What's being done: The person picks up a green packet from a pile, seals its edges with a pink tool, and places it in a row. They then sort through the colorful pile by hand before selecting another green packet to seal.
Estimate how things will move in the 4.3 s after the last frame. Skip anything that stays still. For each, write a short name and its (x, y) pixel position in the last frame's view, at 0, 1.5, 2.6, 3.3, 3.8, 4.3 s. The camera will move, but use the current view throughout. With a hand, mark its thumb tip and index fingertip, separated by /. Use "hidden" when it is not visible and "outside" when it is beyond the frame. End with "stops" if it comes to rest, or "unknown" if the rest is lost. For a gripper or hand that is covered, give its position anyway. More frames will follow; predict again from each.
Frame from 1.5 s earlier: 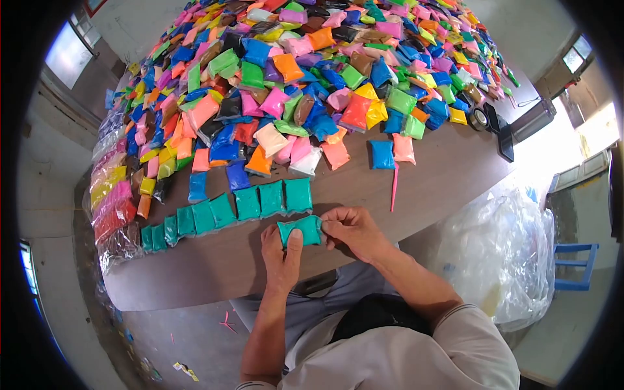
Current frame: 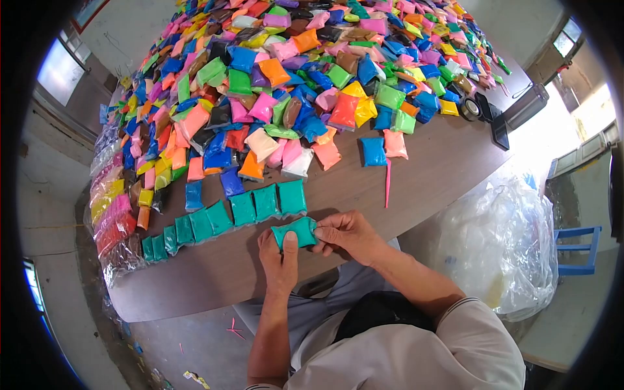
thin pink plastic tool: (387, 183) (387, 183) (392, 182) (359, 231) (341, 234) (342, 233)
right hand: (317, 232)/(311, 233) (314, 231)/(308, 235) (394, 182)/(399, 176) (365, 242)/(351, 226) (352, 225)/(328, 230) (341, 231)/(328, 233)

